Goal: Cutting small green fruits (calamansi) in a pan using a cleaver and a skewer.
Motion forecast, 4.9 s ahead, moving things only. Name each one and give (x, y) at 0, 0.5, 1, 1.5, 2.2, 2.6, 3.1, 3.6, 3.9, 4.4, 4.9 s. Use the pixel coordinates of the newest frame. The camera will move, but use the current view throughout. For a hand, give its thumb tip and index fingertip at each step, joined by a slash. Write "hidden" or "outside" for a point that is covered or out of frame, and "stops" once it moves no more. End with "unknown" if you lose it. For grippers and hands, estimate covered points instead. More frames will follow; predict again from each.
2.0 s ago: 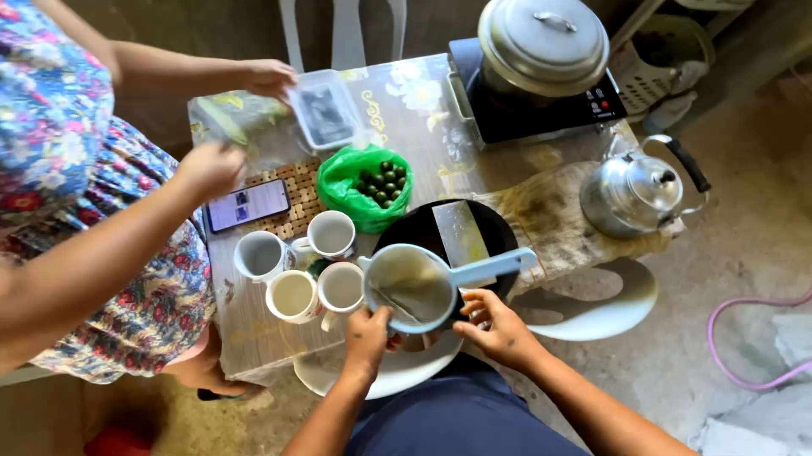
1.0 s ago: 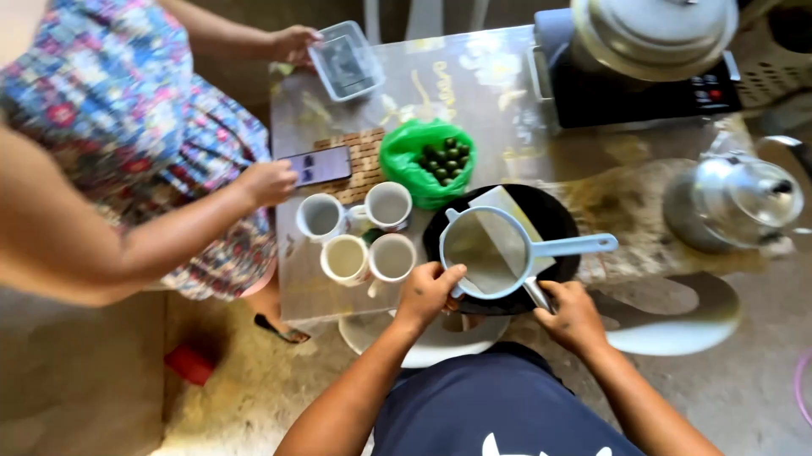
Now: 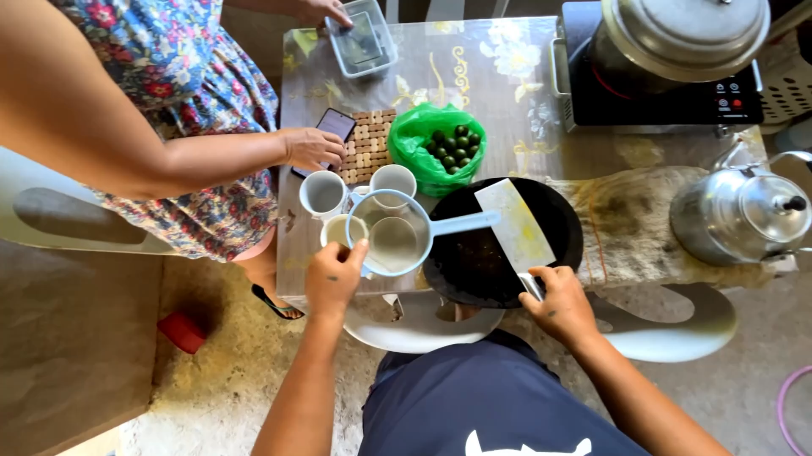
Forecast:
light blue plastic strainer: (393, 232) (385, 228) (383, 230) (383, 230) (383, 230) (383, 230) (383, 230) (356, 209) (369, 181) (387, 161) (387, 161)
steel cleaver: (515, 229) (510, 227) (508, 228) (520, 233) (547, 230) (554, 212) (581, 252) (534, 208) (536, 199) (547, 211) (556, 201)
left hand: (365, 242)/(353, 259) (364, 237)/(340, 256) (393, 170)/(374, 175) (447, 127)/(445, 127) (470, 145)/(467, 139) (483, 251)/(473, 230) (440, 284)/(437, 308) (355, 239)/(368, 257) (356, 207)/(364, 225) (372, 249)/(376, 252) (424, 201)/(428, 192)
right hand: (522, 293)/(532, 271) (522, 300)/(533, 274) (520, 300)/(530, 275) (545, 299)/(547, 280) (581, 301)/(570, 288) (579, 290)/(570, 277) (588, 330)/(579, 311) (568, 292)/(557, 277) (570, 283)/(560, 269) (582, 295)/(571, 279) (583, 299)/(575, 279)

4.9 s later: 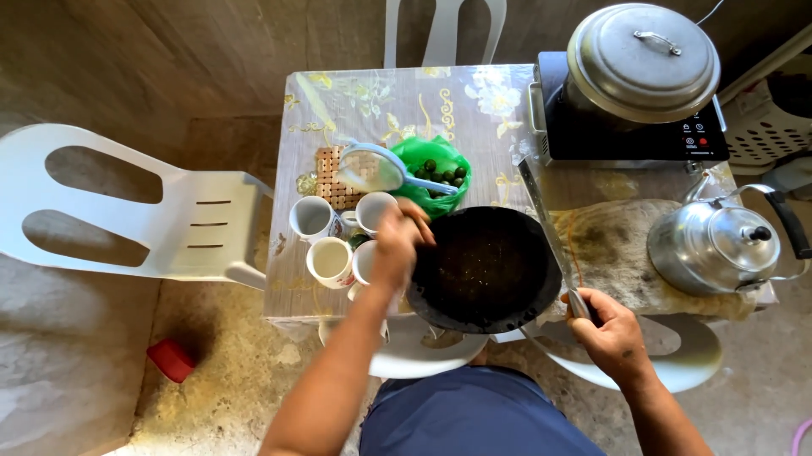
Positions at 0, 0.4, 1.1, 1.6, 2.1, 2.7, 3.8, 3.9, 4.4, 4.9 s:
light blue plastic strainer: (376, 170) (372, 166) (374, 175) (374, 122) (359, 212) (365, 209) stops
steel cleaver: (544, 225) (560, 236) (554, 244) (526, 246) (495, 247) (513, 249) (515, 255) (515, 254) (516, 254) (472, 294)
left hand: (418, 224)/(421, 215) (359, 138)/(350, 143) (434, 233)/(419, 214) (407, 200)/(390, 187) (309, 294)/(322, 271) (277, 293)/(279, 283) (464, 280)/(474, 273) stops
right hand: (573, 320)/(565, 300) (585, 325)/(578, 307) (585, 333)/(577, 313) (569, 326)/(559, 312) (543, 322)/(531, 306) (555, 331)/(543, 316) (546, 325)/(545, 320) (544, 326)/(544, 320) (549, 327)/(547, 321) (514, 339)/(531, 336)

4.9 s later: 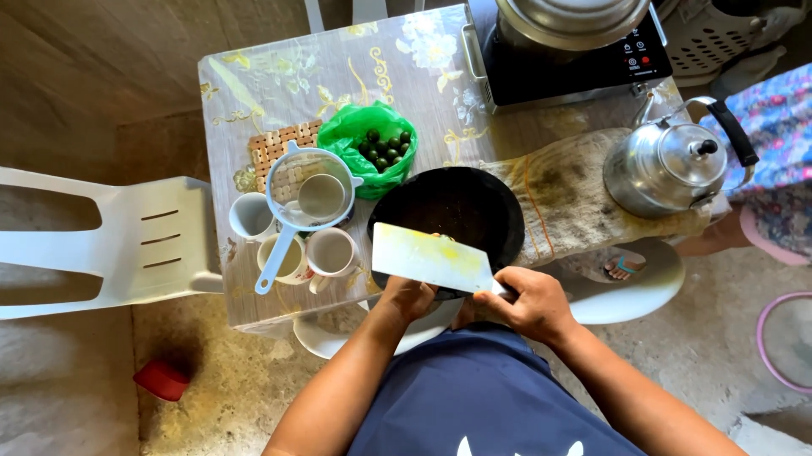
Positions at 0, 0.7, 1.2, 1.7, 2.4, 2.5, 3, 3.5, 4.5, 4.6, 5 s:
steel cleaver: (433, 258) (428, 260) (429, 260) (479, 233) (437, 253) (437, 253) (433, 255) (440, 255) (522, 222) (534, 227) (544, 232)
small green calamansi: (443, 237) (446, 239) (447, 240) (449, 243) (446, 235) (446, 234) (445, 235) (440, 234) (449, 243) (464, 235) (489, 214)
left hand: (429, 248)/(435, 239) (427, 243)/(439, 235) (427, 242)/(439, 234) (439, 250)/(442, 239) (433, 238)/(442, 227) (432, 237)/(442, 227) (426, 236)/(441, 230) (426, 237)/(435, 231) (455, 251)/(452, 233) (467, 242)/(462, 227) (496, 224)/(485, 206)
right hand: (479, 295)/(497, 288) (471, 296)/(492, 290) (473, 296)/(493, 291) (516, 278)/(530, 289) (481, 290)/(498, 289) (480, 291)/(499, 289) (478, 290)/(503, 289) (484, 289)/(508, 290) (558, 274)/(570, 301) (565, 275)/(573, 303) (571, 275)/(575, 305)

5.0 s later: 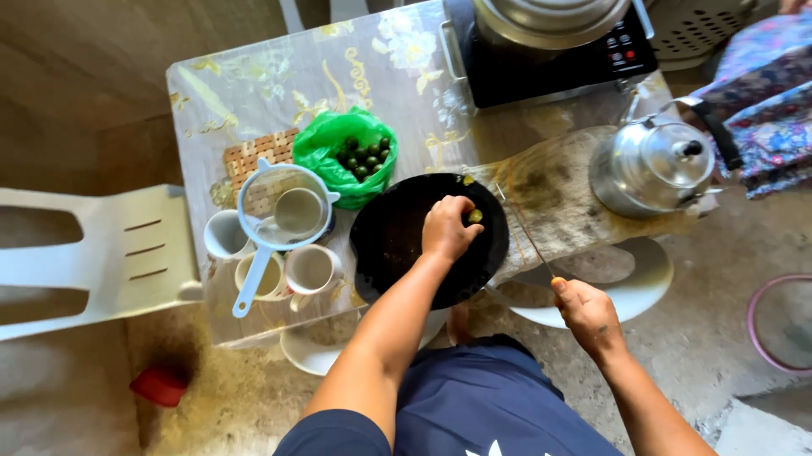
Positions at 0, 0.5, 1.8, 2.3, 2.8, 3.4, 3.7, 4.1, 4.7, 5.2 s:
steel cleaver: (528, 236) (518, 216) (471, 209) (425, 245) (413, 260) (419, 257) (451, 257) (500, 223) (541, 230) (534, 218)
small green calamansi: hidden hidden (425, 229) (428, 231) (431, 233) (432, 234) (435, 229) (437, 237) (457, 205) (452, 205)
left hand: (480, 227)/(468, 209) (368, 135)/(368, 133) (414, 233)/(416, 220) (417, 242)/(423, 232) (412, 242)/(422, 231) (416, 242)/(422, 236) (416, 246)/(420, 240) (434, 246)/(435, 228) (461, 216)/(457, 196) (376, 149)/(379, 137)
right hand: (556, 280)/(561, 309) (553, 259)/(560, 286) (507, 253)/(516, 281) (472, 284)/(487, 288) (460, 298)/(482, 295) (465, 294)/(485, 296) (494, 292)/(514, 300) (539, 275)/(556, 302) (573, 278)/(573, 308) (569, 264)/(573, 295)

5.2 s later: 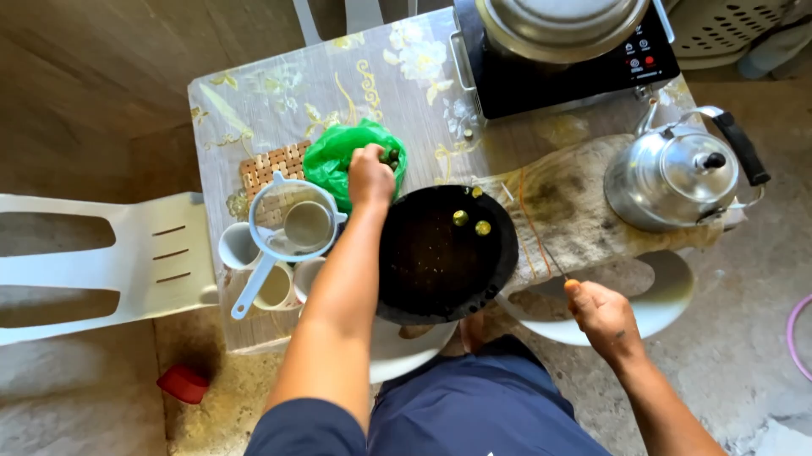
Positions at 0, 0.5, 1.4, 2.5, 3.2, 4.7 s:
steel cleaver: (537, 236) (562, 241) (410, 273) (448, 272) (511, 253) (545, 252)
small green calamansi: hidden hidden (420, 252) hidden (434, 228) (438, 220)
left hand: (381, 164)/(384, 151) (384, 145)/(378, 140) (412, 269)/(409, 256) (414, 267)/(414, 258) (433, 236)/(431, 220) (398, 157)/(393, 150)
right hand: (571, 285)/(577, 315) (593, 291)/(594, 321) (456, 311)/(474, 312) (490, 314)/(509, 321) (550, 308)/(568, 334) (580, 304)/(590, 332)

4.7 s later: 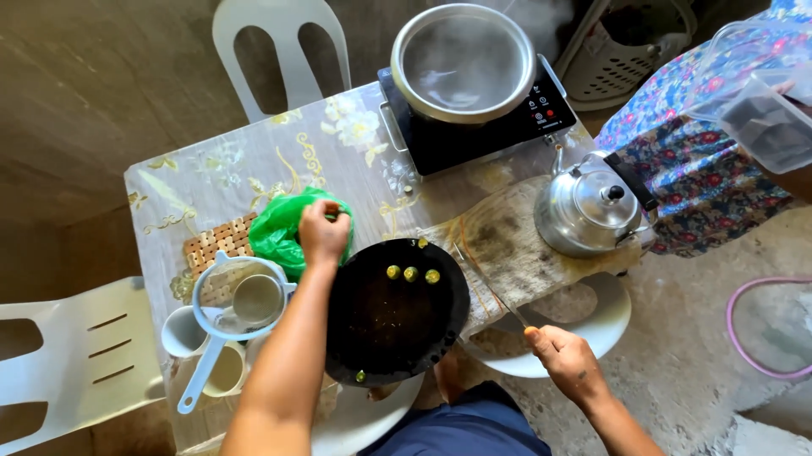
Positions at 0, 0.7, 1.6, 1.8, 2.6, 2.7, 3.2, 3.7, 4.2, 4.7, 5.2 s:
steel cleaver: (490, 286) (426, 290) (410, 294) (404, 298) (371, 332) (370, 332) (373, 331) (440, 310) (476, 286) (483, 281) (501, 282)
left hand: (341, 216)/(335, 210) (365, 312)/(367, 294) (369, 319)/(370, 301) (366, 318)/(368, 301) (370, 314)/(377, 305) (370, 313)/(376, 305) (374, 312)/(379, 303) (369, 319)/(371, 306) (377, 297)/(371, 285) (380, 286)/(369, 275) (340, 210)/(336, 206)
right hand: (529, 331)/(545, 357) (471, 335)/(489, 359) (456, 337)/(474, 363) (452, 341)/(470, 362) (416, 368)/(440, 364) (415, 366)/(440, 365) (418, 365)/(444, 365) (477, 349)/(499, 359) (516, 337)/(528, 363) (522, 327)/(533, 357) (541, 327)/(551, 354)

